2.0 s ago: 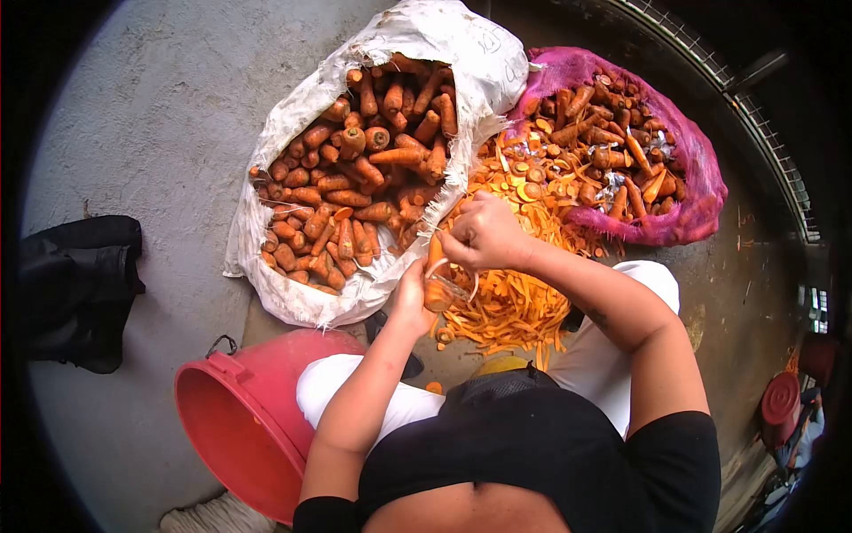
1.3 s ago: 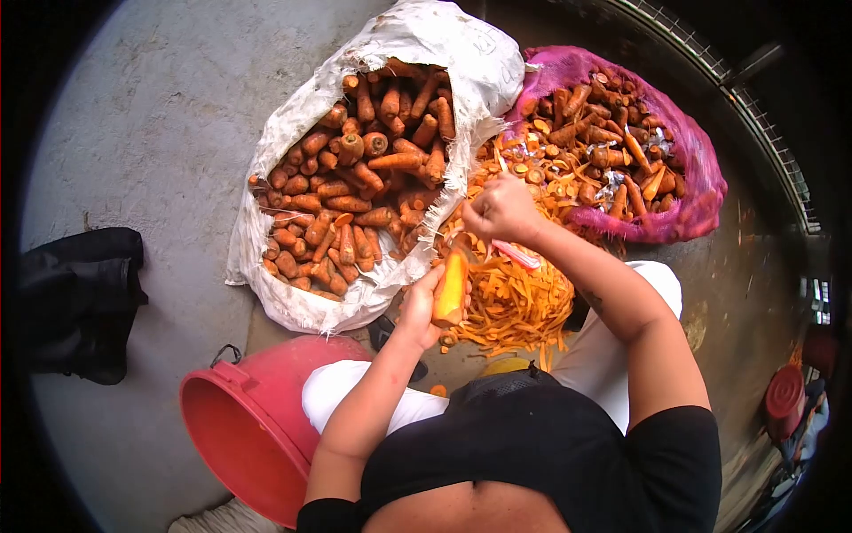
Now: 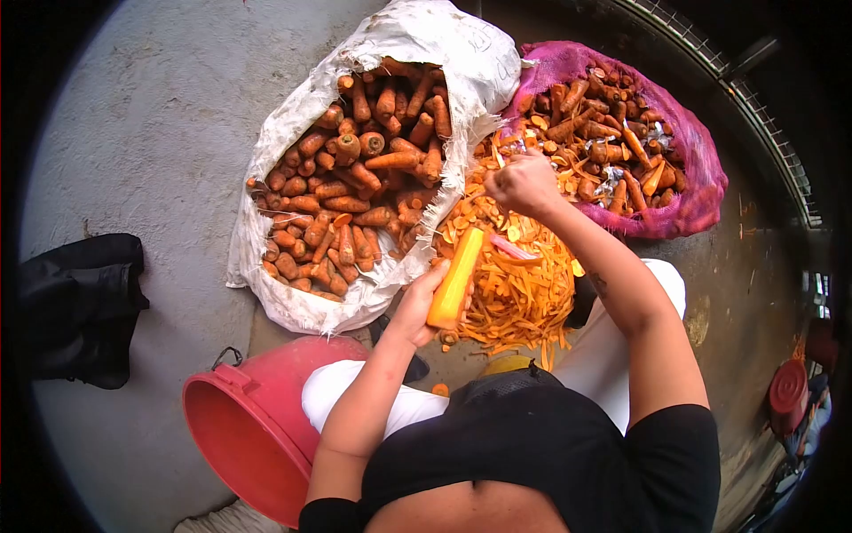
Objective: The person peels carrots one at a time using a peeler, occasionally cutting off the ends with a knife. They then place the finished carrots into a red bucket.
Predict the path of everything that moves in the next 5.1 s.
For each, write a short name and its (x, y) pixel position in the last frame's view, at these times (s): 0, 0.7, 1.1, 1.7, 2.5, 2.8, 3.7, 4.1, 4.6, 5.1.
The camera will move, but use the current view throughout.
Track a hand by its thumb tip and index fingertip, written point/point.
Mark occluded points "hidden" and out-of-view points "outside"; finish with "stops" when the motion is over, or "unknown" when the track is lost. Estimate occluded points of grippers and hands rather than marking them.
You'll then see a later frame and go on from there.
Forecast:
large carrot: (455, 277) (444, 265) (450, 254) (433, 256) (461, 270) (439, 265) (453, 273) (436, 266) (452, 275) (439, 262)
white Y-shaped peeler: (503, 180) (461, 268) (466, 265) (476, 215) (511, 175) (466, 239) (505, 179) (450, 261) (471, 225) (461, 214)
left hand: (443, 261)/(467, 270) (434, 248)/(451, 245) (439, 241)/(460, 240) (420, 239)/(445, 240) (445, 252)/(471, 260) (427, 246)/(450, 247) (436, 256)/(463, 260) (422, 248)/(444, 244) (440, 256)/(462, 261) (426, 247)/(452, 247)
right hand: (490, 174)/(510, 195) (452, 237)/(478, 248) (456, 235)/(482, 246) (475, 183)/(489, 206) (515, 150)/(527, 169) (462, 200)/(478, 220) (506, 159)/(516, 178) (445, 221)/(467, 237) (463, 203)/(477, 221) (460, 184)/(472, 205)

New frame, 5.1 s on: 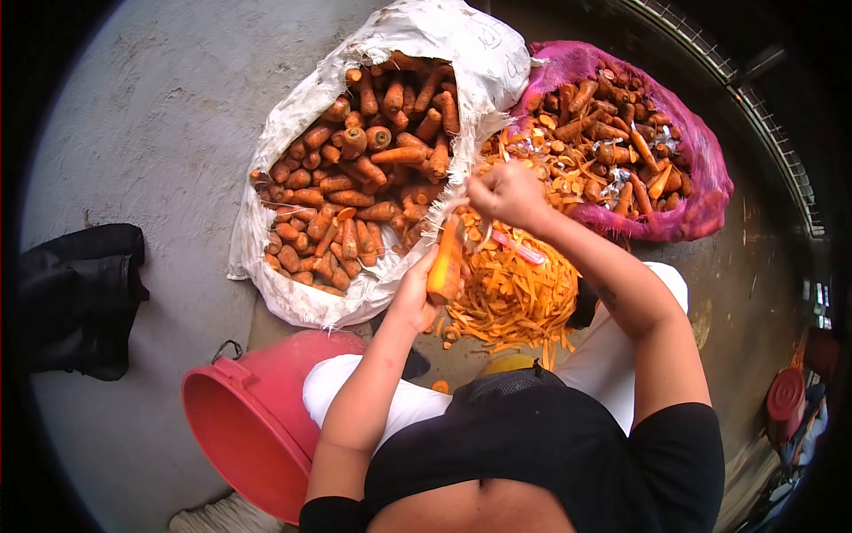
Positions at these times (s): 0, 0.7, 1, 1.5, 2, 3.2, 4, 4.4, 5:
large carrot: (446, 260) (464, 265) (448, 256) (446, 266) (460, 270) (452, 254) (463, 263) (448, 252) (462, 265)
white Y-shaped peeler: (470, 212) (510, 177) (490, 182) (461, 268) (519, 168) (503, 169) (486, 203) (487, 189) (483, 208)
left hand: (432, 244)/(459, 244) (450, 251)/(474, 258) (432, 241)/(464, 244) (437, 239)/(459, 240) (445, 253)/(474, 259) (436, 242)/(467, 248) (449, 247)/(472, 252) (432, 240)/(462, 243) (448, 247)/(473, 254)
right hand: (469, 181)/(481, 203) (497, 164)/(517, 186) (494, 156)/(500, 179) (454, 235)/(478, 246) (524, 142)/(537, 163) (509, 147)/(514, 167) (481, 172)/(498, 196) (485, 160)/(489, 183) (481, 180)/(499, 201)

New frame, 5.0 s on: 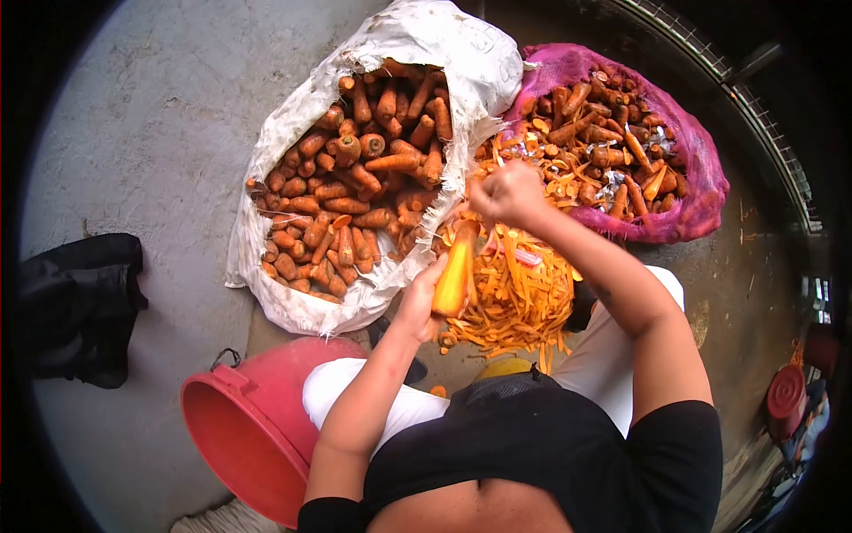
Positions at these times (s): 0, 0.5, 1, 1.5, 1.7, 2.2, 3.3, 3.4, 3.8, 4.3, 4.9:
large carrot: (454, 273) (435, 263) (451, 268) (436, 263) (441, 265) (448, 266) (463, 311) (464, 313) (473, 320) (461, 280) (461, 278)
white Y-shaped peeler: (474, 216) (454, 241) (463, 221) (455, 235) (453, 266) (505, 170) (491, 269) (490, 261) (531, 197) (479, 317) (479, 306)
left hand: (440, 255)/(465, 262) (419, 243)/(444, 243) (436, 249)/(460, 254) (422, 243)/(447, 244) (430, 243)/(452, 244) (431, 254)/(458, 249) (444, 287)/(469, 292) (449, 293)/(472, 289) (459, 316)/(472, 286) (436, 269)/(468, 265) (439, 268)/(464, 257)
right hand: (472, 187)/(490, 208) (446, 207)/(466, 225) (464, 193)/(479, 212) (449, 203)/(468, 222) (446, 233)/(470, 245) (511, 148)/(524, 169) (482, 234)/(501, 245) (485, 227)/(501, 240) (539, 167)/(551, 184) (473, 282)/(505, 292) (472, 267)/(496, 278)

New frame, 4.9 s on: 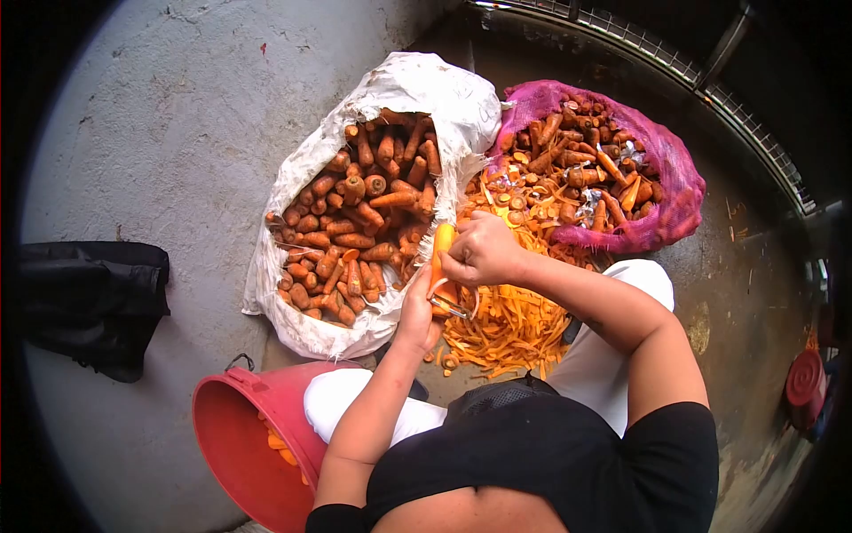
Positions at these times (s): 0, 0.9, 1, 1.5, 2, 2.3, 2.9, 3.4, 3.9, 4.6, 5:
large carrot: (442, 270) (444, 275) (445, 275) (447, 290) (439, 274) (461, 295) (438, 286) (432, 287) (454, 290) (442, 296) (444, 287)
white Y-shaped peeler: (455, 286) (456, 290) (458, 286) (488, 195) (453, 291) (491, 203) (456, 271) (472, 302) (460, 313) (488, 196) (458, 316)
left hand: (423, 262)/(444, 253) (427, 265)/(450, 262) (426, 265)/(452, 263) (430, 279)/(459, 278) (424, 266)/(444, 262) (443, 283)/(468, 279) (419, 268)/(449, 269) (417, 269)/(454, 260) (435, 277)/(461, 276) (429, 277)/(460, 273) (428, 271)/(455, 270)
right hand: (447, 254)/(468, 263) (447, 259)/(472, 269) (449, 252)/(472, 262) (494, 176)/(502, 193) (443, 262)/(467, 271) (490, 183)/(506, 196) (448, 240)/(473, 253) (472, 260)/(500, 275) (454, 280)/(482, 288) (496, 173)/(495, 199) (450, 282)/(479, 293)

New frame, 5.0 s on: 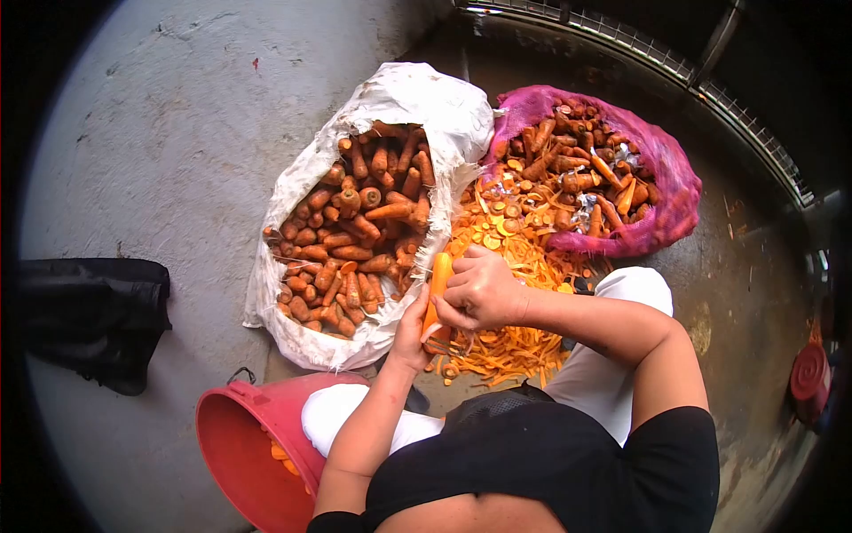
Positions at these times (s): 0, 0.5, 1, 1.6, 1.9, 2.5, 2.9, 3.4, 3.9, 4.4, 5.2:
large carrot: (437, 301) (446, 330) (436, 321) (419, 298) (408, 299) (411, 299) (436, 337) (452, 397) (436, 349) (428, 342) (426, 339)
white Y-shaped peeler: (449, 330) (496, 220) (452, 271) (485, 264) (484, 279) (488, 280) (493, 295) (500, 315) (509, 341) (503, 354) (497, 341)
knife with pinkish-red handle: (490, 279) (490, 279) (490, 279) (490, 279) (490, 279) (490, 279) (483, 330) (472, 331) (489, 316) (470, 343) (470, 334)
left hand: (420, 285)/(446, 284) (430, 306)/(462, 306) (421, 294)/(451, 289) (402, 283)/(411, 283) (394, 284)/(404, 283) (394, 293)/(404, 291) (425, 335)/(433, 328) (411, 406)/(465, 378) (452, 359)/(434, 338) (437, 353)/(430, 340) (428, 349)/(424, 334)
right hand: (440, 298)/(469, 307) (497, 190)/(514, 213) (448, 237)/(464, 251) (484, 278)/(502, 262) (502, 287)/(505, 278) (487, 282)/(494, 289) (475, 310)/(472, 320) (484, 360)/(478, 343) (495, 344)/(493, 342) (491, 356)/(494, 370) (488, 352)/(490, 355)

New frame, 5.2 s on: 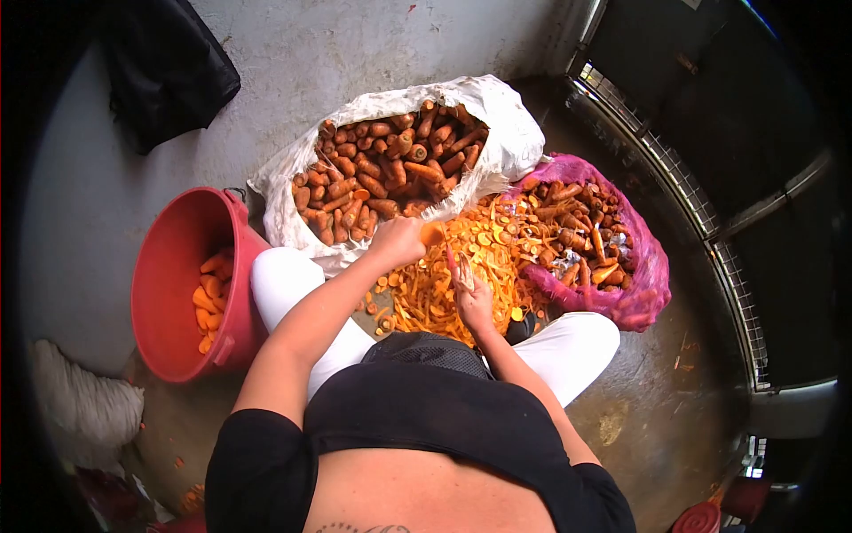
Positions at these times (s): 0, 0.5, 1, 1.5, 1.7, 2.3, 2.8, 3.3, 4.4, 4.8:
large carrot: (419, 236) (417, 238) (415, 237) (418, 240) (419, 238) (431, 239) (426, 222) (432, 229) (421, 241) (412, 252)
white Y-shaped peeler: (465, 274) (460, 275) (457, 277) (458, 275) (462, 275) (454, 278) (475, 266) (461, 268) (485, 265) (480, 257)
knife with pinkish-red handle: (450, 255) (446, 250) (443, 251) (446, 251) (447, 251) (445, 265) (464, 247) (443, 242) (471, 257) (469, 246)
left hand: (417, 242)/(418, 234) (410, 245)/(413, 234) (406, 244)/(409, 234) (413, 250)/(414, 239) (419, 250)/(421, 239) (432, 261)/(432, 254) (433, 241)/(436, 218) (447, 250)/(444, 232) (434, 240)/(438, 231) (402, 206)/(429, 236)
right hand: (455, 277)/(452, 285) (453, 281)/(448, 284) (448, 271)/(447, 290) (450, 267)/(451, 289) (452, 267)/(453, 288) (450, 282)/(457, 294) (468, 265)/(466, 266) (454, 263)/(460, 270) (478, 262)/(469, 271) (473, 252)/(470, 250)

